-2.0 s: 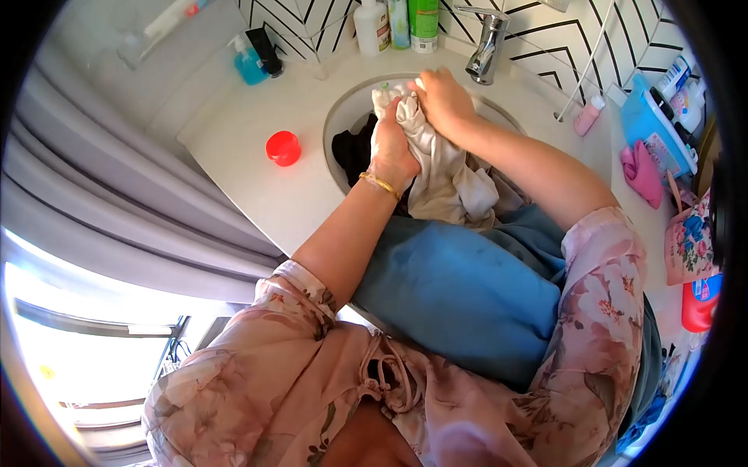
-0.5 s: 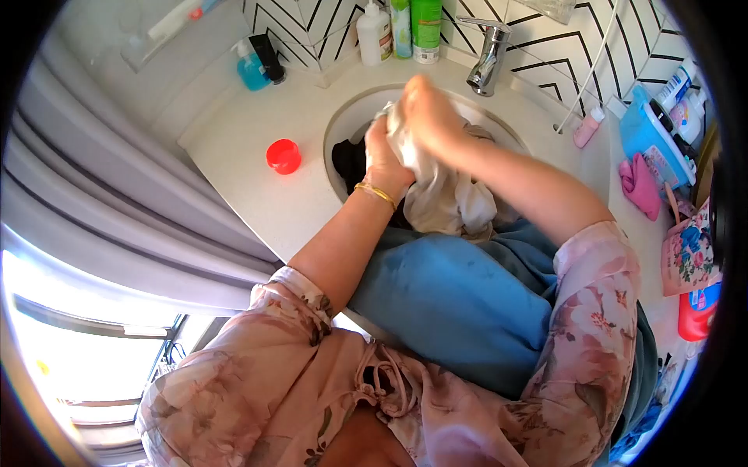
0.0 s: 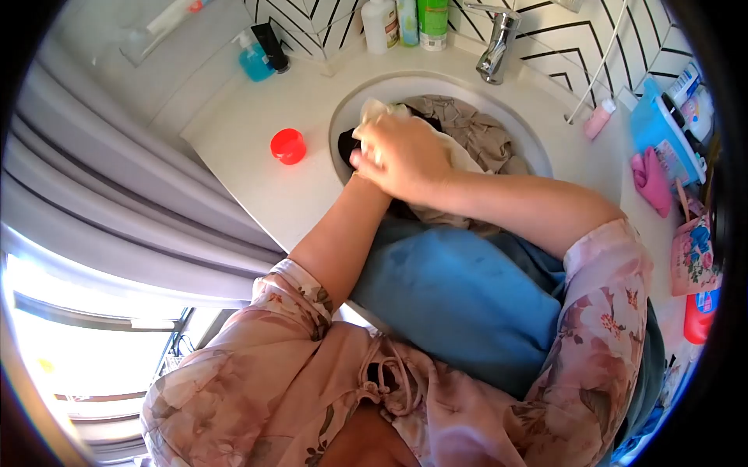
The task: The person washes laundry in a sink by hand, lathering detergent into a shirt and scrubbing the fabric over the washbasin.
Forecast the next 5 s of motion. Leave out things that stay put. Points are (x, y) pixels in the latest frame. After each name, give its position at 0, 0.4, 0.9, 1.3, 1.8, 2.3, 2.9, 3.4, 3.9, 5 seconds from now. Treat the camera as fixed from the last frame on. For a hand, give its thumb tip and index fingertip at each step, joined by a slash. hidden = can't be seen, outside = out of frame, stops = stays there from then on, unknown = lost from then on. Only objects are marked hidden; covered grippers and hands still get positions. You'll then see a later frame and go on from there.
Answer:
cream-white shirt: (450, 158) (445, 150) (443, 163) (439, 155) (444, 148) (442, 155) (460, 112) (467, 125) (413, 135) (436, 178)
left hand: (354, 157)/(360, 142) (361, 115)/(386, 92) (438, 104)/(414, 84) (387, 89)/(398, 79) (367, 111)/(385, 110) (439, 113)/(438, 109) (386, 87)/(400, 82) (389, 92)/(410, 82) (384, 98)/(416, 93) (413, 131)/(415, 118)
right hand: (361, 159)/(379, 140) (356, 154)/(379, 139) (411, 40)/(427, 57) (397, 74)/(403, 67) (361, 155)/(372, 147) (412, 40)/(412, 39) (495, 48)/(475, 50) (492, 22)/(475, 37) (381, 147)/(389, 134) (286, 148)/(290, 143)

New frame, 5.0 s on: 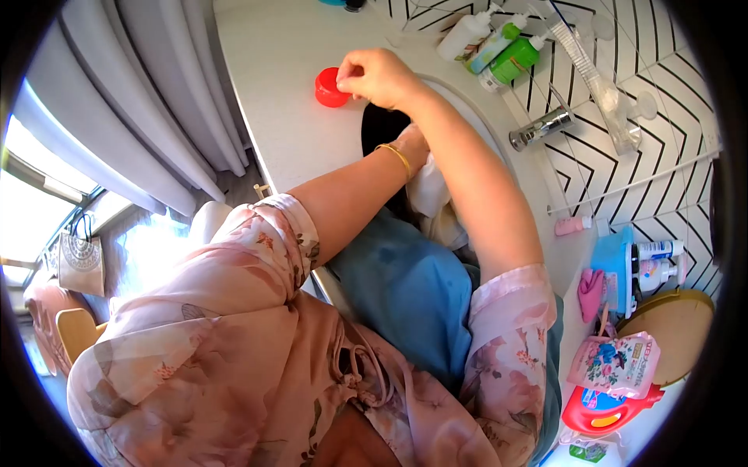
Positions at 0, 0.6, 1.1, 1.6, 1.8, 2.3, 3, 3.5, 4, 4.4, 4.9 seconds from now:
cream-white shirt: (432, 193) (447, 188) (452, 159) (443, 182) (446, 181) (452, 159) (420, 163) (422, 158) (431, 164) stops
left hand: (440, 144)/(446, 133) (456, 138)/(464, 142) (453, 86)/(473, 103) (451, 114)/(458, 121) (442, 108)/(455, 116) (445, 95)/(457, 103) (403, 152)/(401, 144) (435, 114)/(433, 114) (440, 105)/(442, 109) (409, 139)/(417, 126) (444, 98)/(446, 109)
right hand: (341, 86)/(346, 83) (454, 130)/(470, 118) (467, 197)/(469, 177) (453, 119)/(471, 103) (457, 124)/(463, 122) (490, 102)/(476, 110) (431, 127)/(436, 132) (444, 95)/(441, 95) (461, 101)/(454, 110) (435, 136)/(435, 141) (455, 105)/(454, 107)

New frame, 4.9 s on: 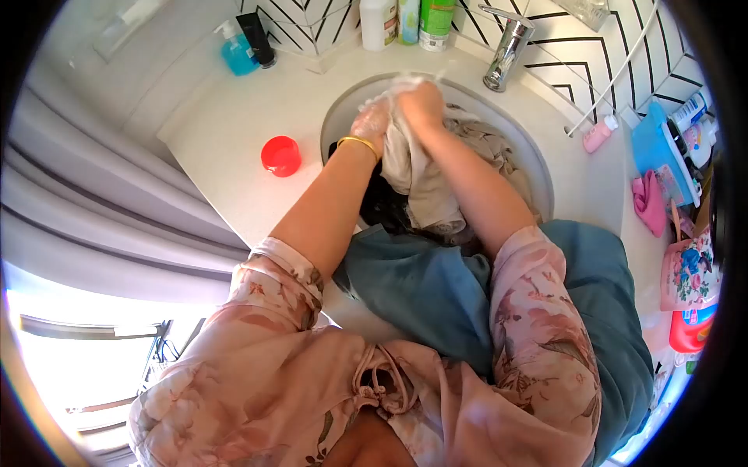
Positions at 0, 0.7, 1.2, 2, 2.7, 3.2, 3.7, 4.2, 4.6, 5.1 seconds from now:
cream-white shirt: (413, 169) (418, 174) (416, 180) (417, 175) (418, 157) (419, 167) (416, 178) (417, 191) (419, 158) (447, 140)
left hand: (387, 95)/(399, 102) (380, 114)/(386, 117) (396, 111)/(398, 113) (390, 121)/(388, 108) (396, 102)/(408, 106) (384, 101)/(393, 110) (376, 88)/(390, 98) (383, 105)/(396, 102) (382, 91)/(349, 96) (423, 172)/(419, 116)
right hand: (403, 94)/(405, 95) (413, 135)/(419, 135) (375, 105)/(383, 98) (411, 136)/(418, 134) (403, 90)/(407, 95) (417, 121)/(420, 122) (384, 111)/(383, 103) (381, 112)/(386, 106) (439, 134)/(440, 108) (486, 103)/(469, 93)

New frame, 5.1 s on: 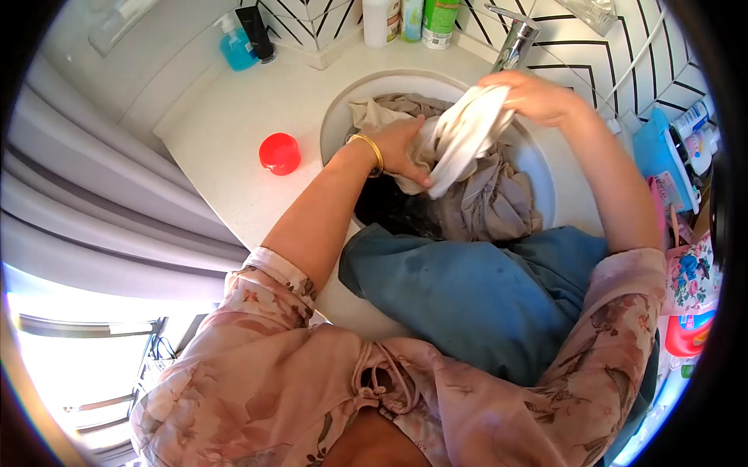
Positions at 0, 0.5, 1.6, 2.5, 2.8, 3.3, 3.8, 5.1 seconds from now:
cream-white shirt: (450, 140) (469, 157) (436, 168) (415, 174) (424, 161) (416, 173) (421, 177) (414, 186)
left hand: (425, 172)/(422, 115) (393, 112)/(393, 111) (382, 149)/(382, 142) (390, 105)/(383, 99) (401, 95)/(415, 103) (386, 85)/(396, 97) (397, 101)/(397, 97) (390, 95)/(403, 98)
right hand: (492, 104)/(474, 94) (529, 131)/(513, 111) (421, 156)/(422, 150) (374, 116)/(385, 98) (415, 112)/(417, 115) (387, 115)/(388, 107) (370, 115)/(376, 109) (377, 103)/(384, 103)

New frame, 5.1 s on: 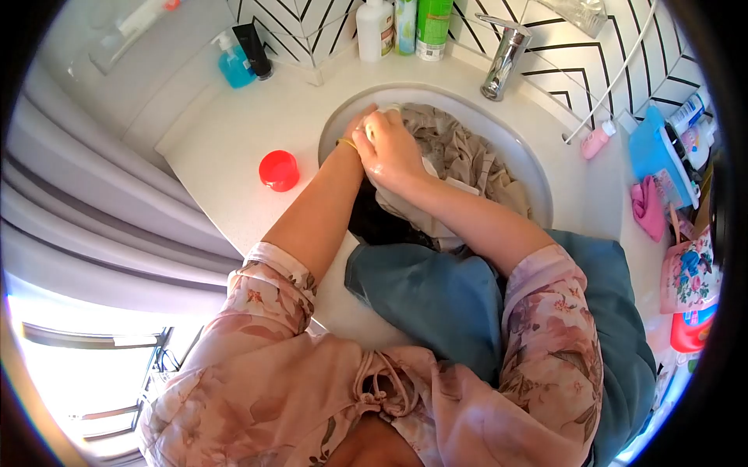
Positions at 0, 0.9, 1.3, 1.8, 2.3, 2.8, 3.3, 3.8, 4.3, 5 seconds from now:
cream-white shirt: (411, 198) (413, 193) (414, 192) (428, 179) (457, 150) (439, 186) (429, 167) (420, 164) (416, 167) (422, 174)
left hand: (385, 109)/(398, 112) (372, 111)/(391, 109) (392, 116)/(395, 121) (410, 153)/(377, 106) (411, 156)/(400, 111) (403, 182)/(399, 132) (381, 118)/(382, 120) (399, 111)/(400, 122) (381, 133)/(380, 120) (378, 115)/(388, 116)
right hand: (372, 118)/(379, 118) (372, 124)/(380, 123) (385, 118)/(391, 117) (427, 170)/(431, 149) (461, 118)/(442, 105) (421, 168)/(421, 137) (410, 142)/(411, 142) (416, 115)/(410, 117) (402, 129)/(399, 127) (364, 127)/(374, 106)

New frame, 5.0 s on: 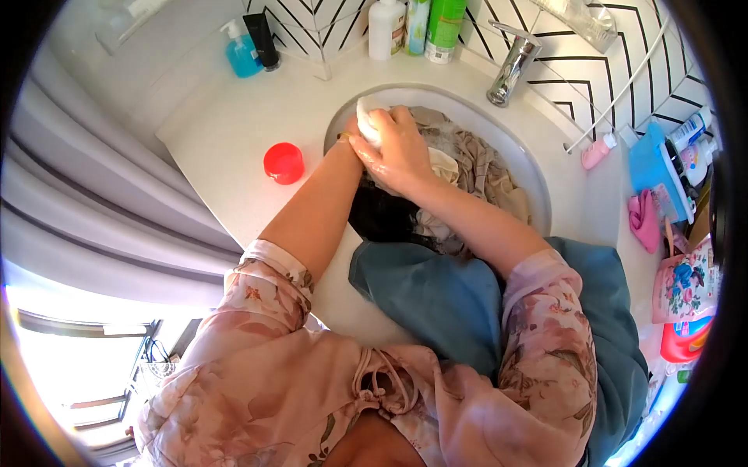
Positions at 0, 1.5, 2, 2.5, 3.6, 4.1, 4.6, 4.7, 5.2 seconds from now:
cream-white shirt: (427, 175) (437, 167) (437, 197) (455, 182) (512, 168) (510, 159) (507, 149) (507, 147) (445, 178)
left hand: (386, 113)/(395, 115) (411, 69)/(444, 78) (384, 116)/(396, 151) (390, 187)/(377, 163) (481, 137)/(470, 108) unknown
right hand: (373, 125)/(384, 104) (467, 143)/(471, 150) (548, 202)/(539, 182) (554, 147)/(547, 141) (580, 82)/(569, 67) unknown

